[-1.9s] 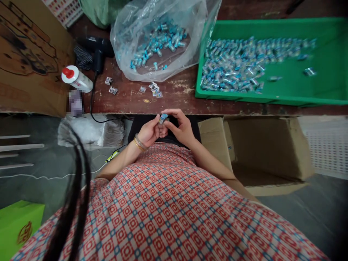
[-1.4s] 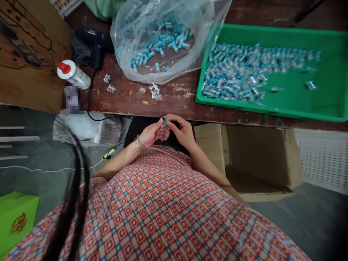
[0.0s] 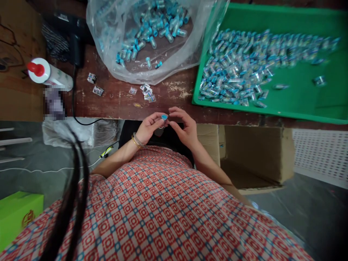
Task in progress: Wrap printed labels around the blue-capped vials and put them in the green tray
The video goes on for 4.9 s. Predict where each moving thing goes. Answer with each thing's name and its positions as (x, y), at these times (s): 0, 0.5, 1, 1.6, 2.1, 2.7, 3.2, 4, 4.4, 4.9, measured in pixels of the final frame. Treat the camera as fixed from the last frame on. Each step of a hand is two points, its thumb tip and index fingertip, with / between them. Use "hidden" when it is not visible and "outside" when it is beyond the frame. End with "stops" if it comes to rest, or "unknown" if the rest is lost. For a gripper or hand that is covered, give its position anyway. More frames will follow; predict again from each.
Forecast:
clear vial with blue cap: (164, 118) (163, 120) (163, 118) (159, 121) (156, 123) (159, 122) (162, 123) (161, 121) (163, 123) (160, 123)
left hand: (166, 118)/(167, 117) (164, 113)/(169, 119) (164, 118)/(167, 118) (154, 116)/(158, 123) (155, 124)/(160, 120) (160, 125)/(164, 116) (165, 127)/(165, 114) (159, 121)/(164, 119) (161, 121)/(164, 122) (159, 117)/(163, 123)
right hand: (170, 122)/(169, 117) (158, 129)/(163, 110) (161, 125)/(156, 121) (154, 129)/(150, 127) (160, 124)/(157, 132) (161, 122)/(161, 123) (168, 116)/(164, 122) (171, 114)/(167, 117) (165, 120)/(164, 122) (166, 118)/(165, 117)

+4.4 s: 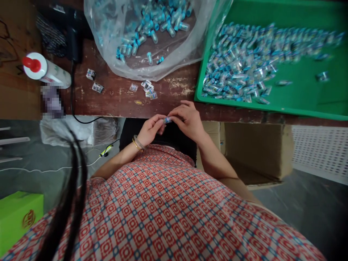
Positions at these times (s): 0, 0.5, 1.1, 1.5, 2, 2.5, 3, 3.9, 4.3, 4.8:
left hand: (165, 118)/(167, 120) (163, 114)/(166, 121) (165, 120)/(166, 123) (163, 116)/(165, 120) (164, 120)/(170, 121) (166, 122)/(165, 113) (162, 117)/(165, 118) (165, 120)/(168, 118) (164, 120)/(168, 116) (167, 122)/(164, 118)
right hand: (169, 117)/(168, 119) (170, 115)/(169, 114) (161, 125)/(159, 119) (162, 122)/(163, 117) (166, 116)/(164, 120) (166, 118)/(163, 118) (173, 115)/(168, 115) (167, 121)/(167, 122) (173, 115)/(171, 116) (165, 125)/(165, 127)

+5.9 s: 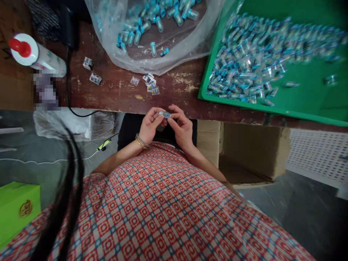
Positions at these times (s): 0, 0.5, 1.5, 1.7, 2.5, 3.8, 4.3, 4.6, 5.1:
clear vial with blue cap: (165, 115) (163, 114) (165, 116) (166, 118) (170, 119) (166, 121) (169, 117) (168, 119) (168, 121)
left hand: (165, 114)/(163, 112) (163, 111)/(161, 113) (163, 111)/(161, 118) (165, 114)/(162, 123) (169, 117)/(165, 127) (164, 113)/(167, 126) (166, 119)/(168, 128) stops
right hand: (168, 119)/(167, 120) (168, 119)/(167, 110) (166, 118)/(164, 113) (168, 117)/(165, 114) (170, 119)/(165, 117) (169, 120)/(164, 113) (167, 117)/(162, 119) (173, 113)/(161, 118) (173, 109)/(163, 117)

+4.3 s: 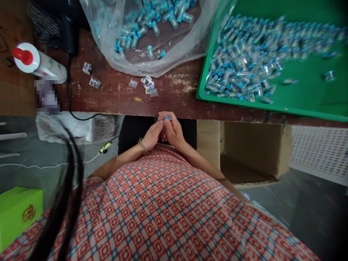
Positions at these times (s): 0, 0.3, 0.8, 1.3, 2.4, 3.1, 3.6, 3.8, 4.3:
left hand: (164, 120)/(166, 129) (164, 117)/(167, 131) (163, 115)/(165, 131) (165, 114)/(166, 118) (162, 115)/(166, 113) (166, 120)/(168, 114) (165, 118)/(165, 126) (165, 119)/(167, 128) (164, 120)/(167, 129)
right hand: (165, 118)/(160, 120) (171, 113)/(159, 119) (171, 109)/(161, 118) (165, 117)/(165, 118) (167, 115)/(166, 116) (168, 113)/(166, 113) (166, 111)/(162, 119) (178, 105)/(170, 115) (165, 112)/(160, 122)

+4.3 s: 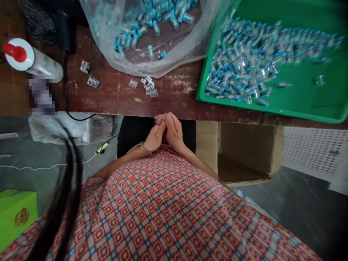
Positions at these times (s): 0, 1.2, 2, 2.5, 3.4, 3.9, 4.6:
left hand: (165, 122)/(168, 131) (167, 123)/(164, 119) (168, 123)/(167, 121) (167, 122)/(165, 117) (169, 124)/(167, 122) (162, 116)/(164, 124) (158, 110)/(162, 121)
right hand: (167, 115)/(161, 124) (169, 118)/(166, 118) (171, 119)/(167, 120) (167, 121)/(166, 120) (171, 115)/(167, 120) (167, 120)/(165, 120) (169, 119)/(165, 118)

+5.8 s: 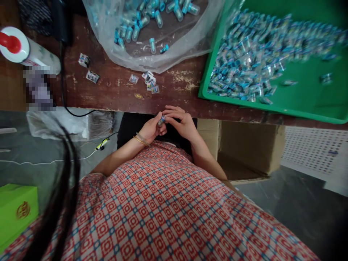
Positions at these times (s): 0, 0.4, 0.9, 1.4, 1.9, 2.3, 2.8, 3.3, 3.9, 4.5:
clear vial with blue cap: (162, 120) (163, 120) (163, 118) (162, 118) (165, 114) (166, 115) (163, 114) stops
left hand: (162, 108)/(165, 123) (163, 108)/(167, 122) (163, 109)/(168, 121) (162, 108)/(166, 121) (165, 111)/(165, 116) (165, 110)/(168, 117) (166, 115)/(164, 112) (164, 115)/(161, 111) (166, 117)/(163, 112) (166, 117)/(161, 115)
right hand: (164, 119)/(162, 119) (168, 116)/(164, 119) (170, 114)/(165, 112) (165, 118)/(166, 118) (162, 120)/(167, 105) (161, 120)/(164, 110) (167, 118)/(166, 116) (165, 117)/(165, 118) (168, 118)/(167, 118) (168, 118)/(167, 115)

